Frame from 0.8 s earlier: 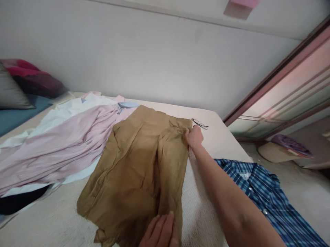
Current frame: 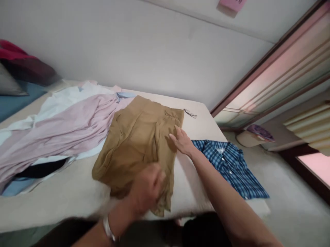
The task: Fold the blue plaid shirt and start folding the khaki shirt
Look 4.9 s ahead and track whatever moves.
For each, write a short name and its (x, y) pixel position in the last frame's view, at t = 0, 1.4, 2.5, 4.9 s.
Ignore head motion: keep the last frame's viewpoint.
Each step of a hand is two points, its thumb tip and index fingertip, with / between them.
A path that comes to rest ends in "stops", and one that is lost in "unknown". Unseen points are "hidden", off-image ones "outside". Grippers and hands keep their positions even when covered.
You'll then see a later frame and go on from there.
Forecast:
khaki shirt: (140, 151) (144, 150) (145, 148) (155, 148)
left hand: (162, 177)/(162, 172) (174, 195)/(166, 203) (175, 206)/(170, 211) (131, 165)/(133, 160)
right hand: (170, 135)/(175, 126) (178, 161)/(179, 163) (176, 157)/(178, 150) (154, 112)/(158, 113)

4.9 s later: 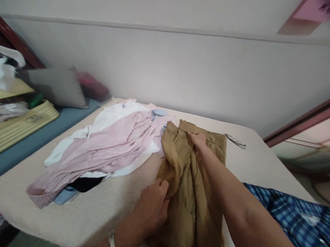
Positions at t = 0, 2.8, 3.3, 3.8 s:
khaki shirt: (192, 182) (192, 197) (195, 195) (188, 187)
left hand: (165, 201)/(167, 195) (140, 192)/(135, 197) (171, 221)/(162, 199) (158, 190)/(156, 188)

